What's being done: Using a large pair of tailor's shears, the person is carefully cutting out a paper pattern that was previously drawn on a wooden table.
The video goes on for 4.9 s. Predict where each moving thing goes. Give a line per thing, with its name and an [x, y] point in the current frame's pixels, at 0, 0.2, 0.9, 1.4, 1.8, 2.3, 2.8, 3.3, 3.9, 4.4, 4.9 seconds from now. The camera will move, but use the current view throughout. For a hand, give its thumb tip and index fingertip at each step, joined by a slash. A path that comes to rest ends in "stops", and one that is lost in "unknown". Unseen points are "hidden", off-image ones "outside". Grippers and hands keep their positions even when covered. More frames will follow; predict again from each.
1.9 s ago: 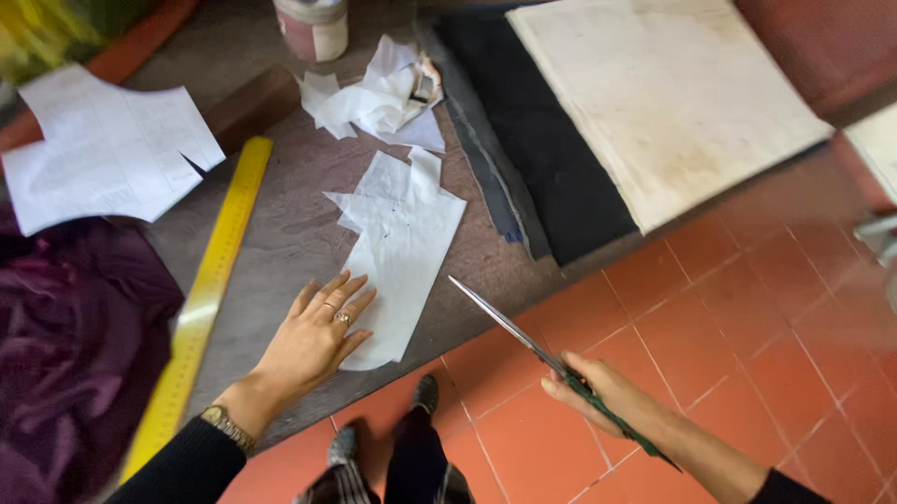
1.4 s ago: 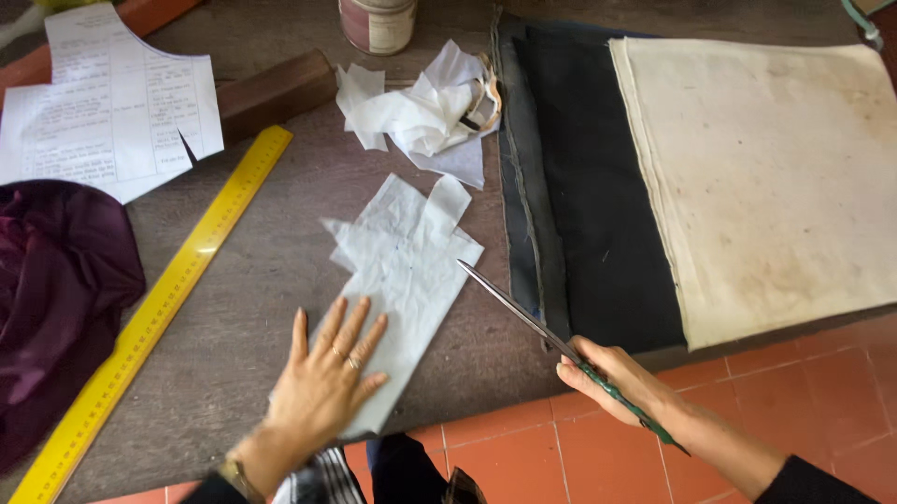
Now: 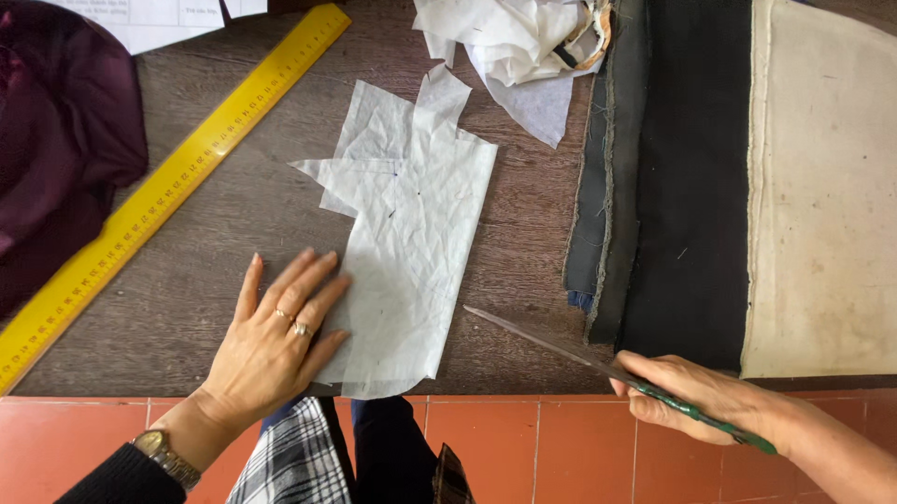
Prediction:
green-handled tailor's shears: [617, 374] [614, 371] [602, 347] [604, 345] [608, 348] [608, 349] [609, 350] [608, 349] [608, 350] stops
left hand: [345, 332]/[345, 275] [381, 321]/[360, 246] [402, 377]/[423, 331] [402, 380]/[427, 326] [419, 375]/[444, 324] stops
right hand: [625, 402]/[624, 401] [628, 394]/[608, 394] [608, 378]/[608, 367] [611, 378]/[606, 355] [622, 378]/[602, 338] [607, 377]/[629, 368] [608, 375]/[635, 368] [606, 374]/[632, 369] [605, 375]/[625, 369] [603, 374]/[625, 377] [596, 372]/[623, 374]

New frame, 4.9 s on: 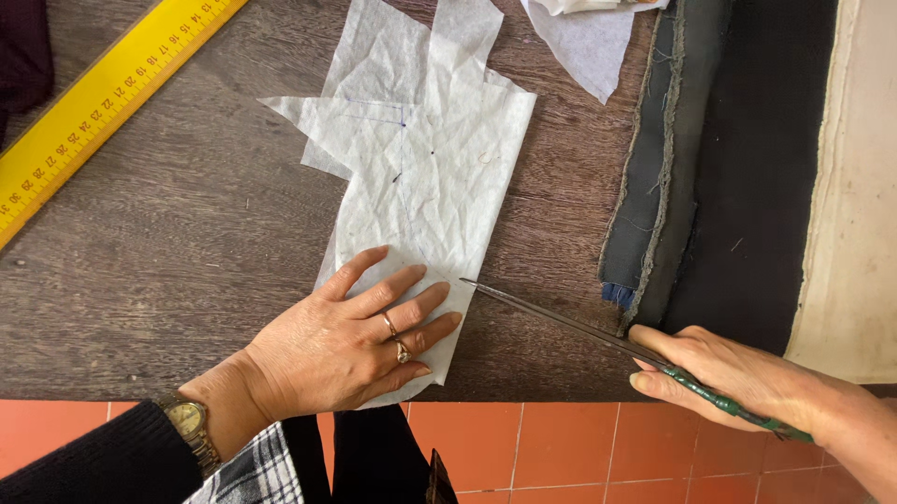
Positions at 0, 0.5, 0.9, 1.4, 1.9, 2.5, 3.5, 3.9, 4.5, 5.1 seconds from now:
green-handled tailor's shears: [636, 351] [632, 355] [632, 358] [637, 360] [629, 359] [630, 364] [625, 369] [627, 380] [612, 375] [608, 372]
left hand: [427, 372]/[455, 318] [428, 370]/[454, 317] [427, 369]/[456, 315] [427, 372]/[456, 316] [429, 370]/[455, 313] [430, 368]/[455, 311] [427, 370]/[454, 311] [428, 371]/[455, 312] [379, 340]/[413, 285] [382, 339]/[412, 286]
right hand: [629, 375]/[660, 380] [628, 381]/[643, 379] [625, 383]/[644, 388] [626, 388]/[644, 393] [616, 383]/[640, 394] [621, 386]/[589, 348] [612, 393]/[607, 393] [612, 407]/[617, 412] [599, 400]/[617, 406] [600, 399]/[617, 400]

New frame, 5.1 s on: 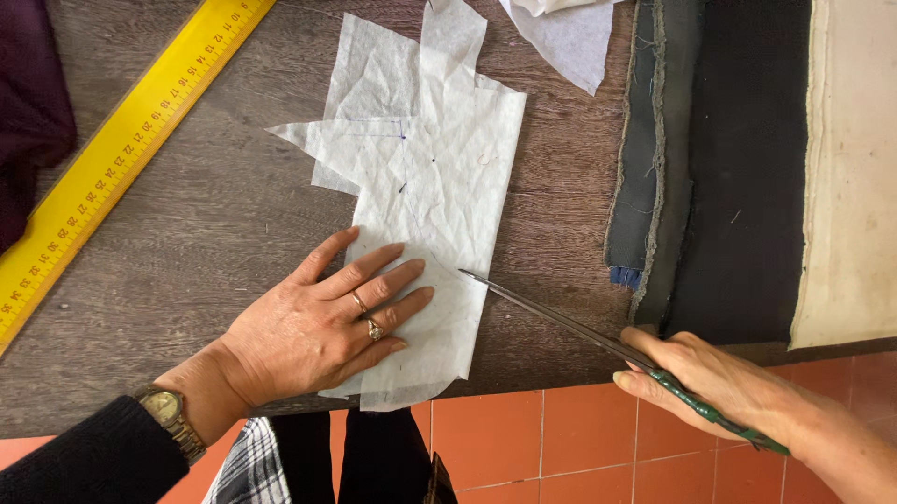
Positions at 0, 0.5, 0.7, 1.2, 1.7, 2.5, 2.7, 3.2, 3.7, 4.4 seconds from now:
green-handled tailor's shears: [624, 353] [622, 357] [617, 357] [614, 363] [613, 365] [605, 365] stops
right hand: [618, 380]/[635, 378] [614, 384]/[625, 388] [606, 385]/[624, 390] [599, 387]/[621, 397] [600, 388]/[626, 398] [593, 387]/[607, 401] [591, 390]/[611, 398] [588, 388]/[611, 403] stops

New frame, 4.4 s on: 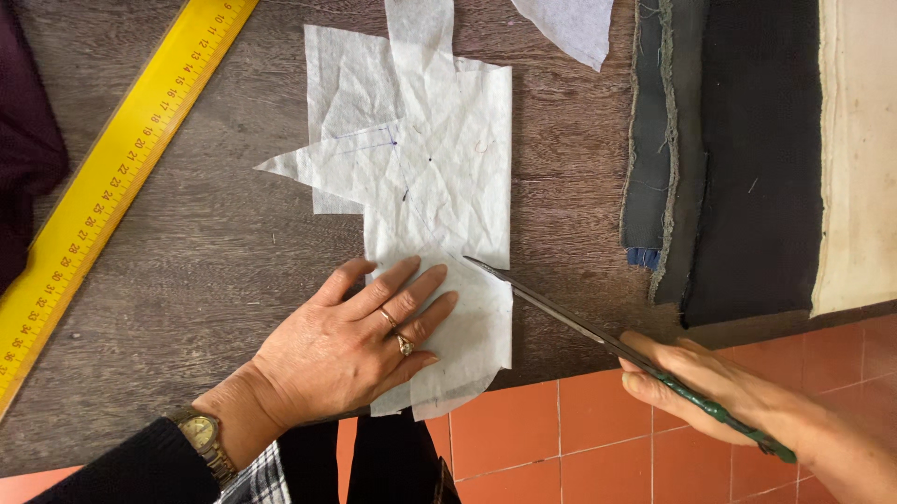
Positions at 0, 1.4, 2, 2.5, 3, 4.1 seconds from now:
green-handled tailor's shears: [629, 356] [623, 351] [617, 355] [609, 359] [602, 362] [587, 370]
left hand: [436, 358]/[451, 297] [424, 315]/[436, 260] [425, 315]/[437, 260] [425, 316]/[434, 262] [424, 312]/[435, 258] [387, 285]/[401, 234]
right hand: [618, 377]/[639, 391] [610, 369]/[641, 386] [602, 376]/[627, 389] [596, 379]/[616, 392] [587, 384]/[613, 403] [576, 387]/[580, 409]

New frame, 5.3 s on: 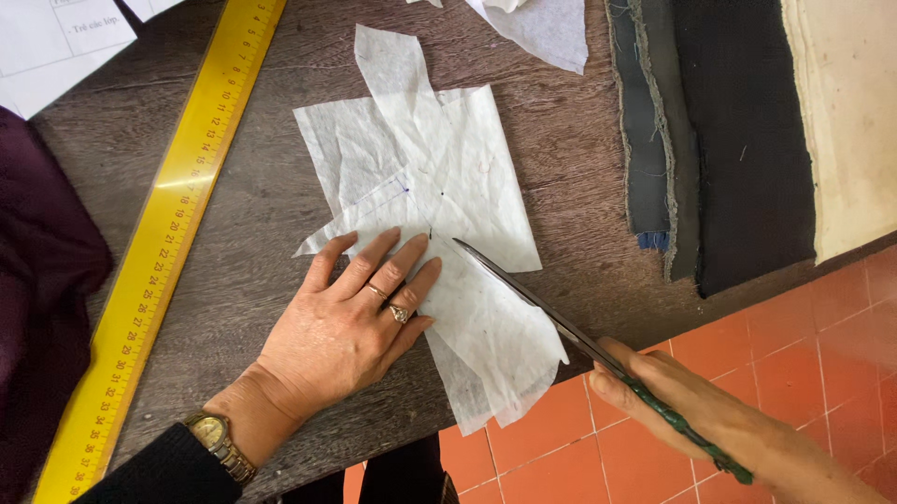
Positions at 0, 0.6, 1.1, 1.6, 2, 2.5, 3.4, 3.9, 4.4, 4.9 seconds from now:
green-handled tailor's shears: [603, 358] [594, 359] [592, 360] [584, 362] [580, 363] [579, 368] [570, 367] [553, 357] [551, 354] [547, 353]
folded white pattern sheet with pen marks: [448, 235] [447, 235] [445, 235] [445, 235] [445, 235] [444, 232] [441, 230] [439, 225] stops
left hand: [433, 316]/[437, 262] [432, 318]/[435, 261] [430, 316]/[434, 261] [410, 282]/[420, 239] [408, 283]/[418, 238] [406, 282]/[420, 233] [406, 279]/[416, 223] [407, 275]/[412, 214] [405, 272]/[408, 211] [402, 272]/[404, 208]
right hand: [589, 378]/[588, 392] [583, 379]/[601, 391] [577, 374]/[578, 393] [568, 376]/[576, 398] [564, 373]/[561, 391] [573, 361]/[555, 380] [553, 376]/[518, 355] [537, 368]/[513, 355] [537, 367]/[508, 341] [528, 364]/[495, 327]

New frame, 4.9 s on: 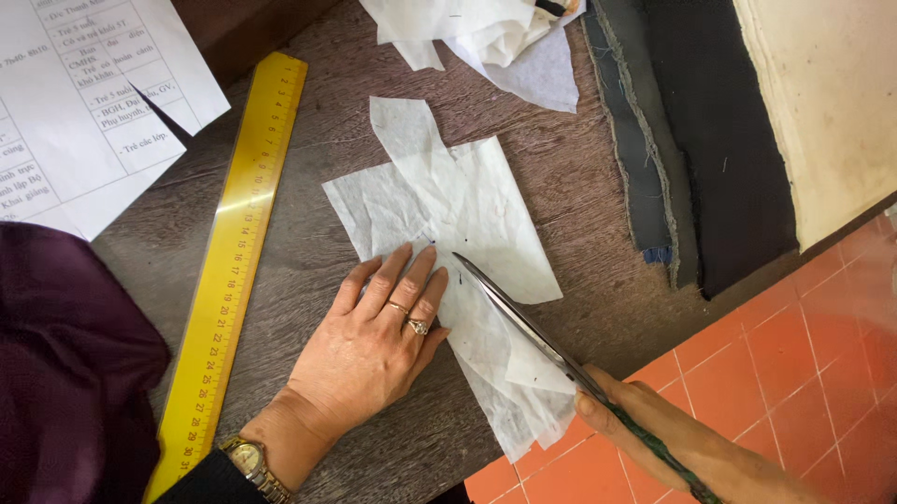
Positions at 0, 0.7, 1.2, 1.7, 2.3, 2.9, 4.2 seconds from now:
green-handled tailor's shears: [586, 381] [587, 382] [584, 379] [578, 374] [569, 363] [565, 354] [563, 350]
right hand: [572, 395]/[530, 359] [577, 395]/[548, 391] [572, 392]/[579, 418] [568, 394]/[564, 403] [558, 378]/[546, 389] [559, 374]/[555, 384] [556, 368]/[522, 325]

